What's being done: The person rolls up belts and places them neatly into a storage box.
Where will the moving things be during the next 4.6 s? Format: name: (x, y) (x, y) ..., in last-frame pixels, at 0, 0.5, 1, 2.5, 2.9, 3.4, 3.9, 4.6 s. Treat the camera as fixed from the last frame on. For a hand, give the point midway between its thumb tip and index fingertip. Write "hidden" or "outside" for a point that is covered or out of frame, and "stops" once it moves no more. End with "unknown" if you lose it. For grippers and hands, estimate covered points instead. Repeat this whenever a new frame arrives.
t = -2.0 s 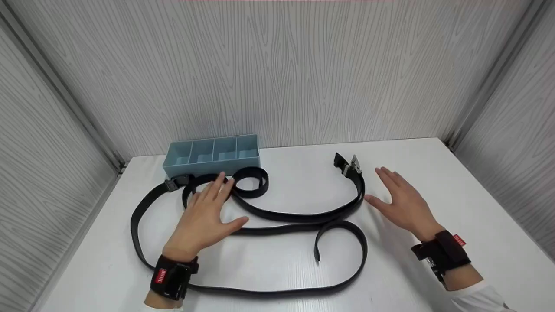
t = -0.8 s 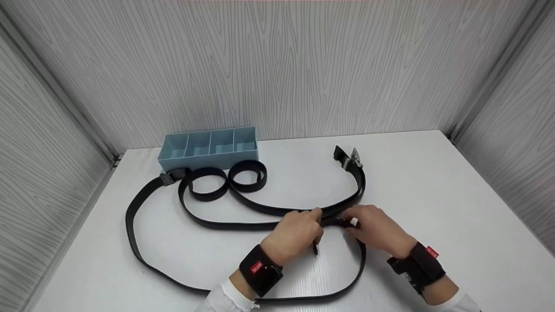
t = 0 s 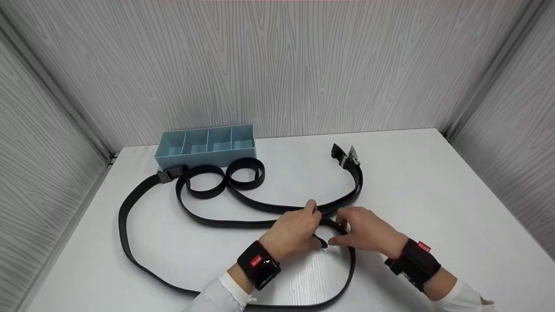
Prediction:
black belt with dark buckle: (269, 306) (268, 303) (226, 302) (263, 215) (278, 215) stops
left hand: (313, 228) (315, 230) (327, 285) (305, 244) (314, 249) (307, 265) (304, 256) (288, 259)
right hand: (331, 232) (320, 228) (320, 228) (319, 251) (312, 251) (324, 243) (322, 244) (305, 237)

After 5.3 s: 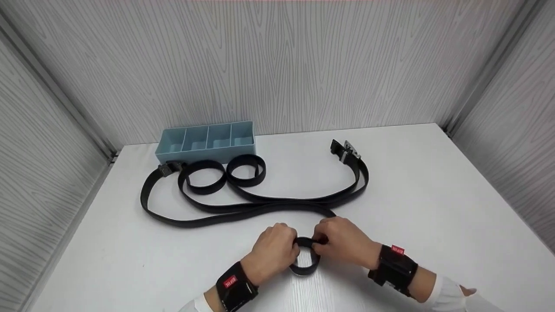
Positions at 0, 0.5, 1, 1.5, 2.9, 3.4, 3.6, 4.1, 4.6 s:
black belt with dark buckle: (295, 207) (298, 206) (301, 207) (305, 207) (312, 208) (314, 208) (315, 209) (318, 208) (319, 209)
left hand: (288, 242) (296, 243) (294, 241) (298, 243) (302, 247) (295, 248) (298, 246) stops

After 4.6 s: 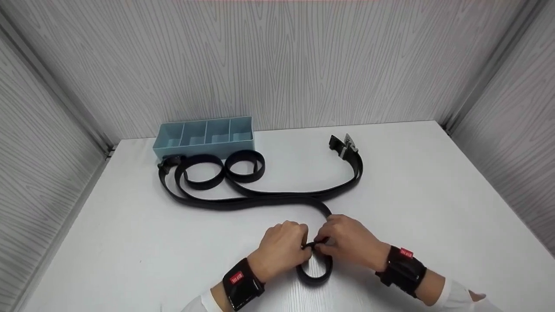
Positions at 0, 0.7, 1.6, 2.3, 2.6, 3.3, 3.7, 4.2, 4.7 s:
black belt with dark buckle: (318, 205) (318, 209) (323, 209) (316, 244) (314, 246) (315, 245) (314, 241) stops
right hand: (313, 240) (315, 237) (315, 238) (315, 243) (322, 249) (323, 245) (317, 238) (321, 237) (312, 236)

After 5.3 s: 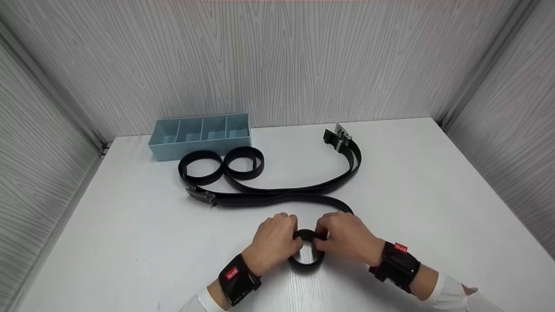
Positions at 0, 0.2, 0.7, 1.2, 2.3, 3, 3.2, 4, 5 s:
right hand: (315, 235) (313, 234) (317, 236) (317, 236) (320, 237) (321, 235) (321, 235) (316, 234) (313, 224)

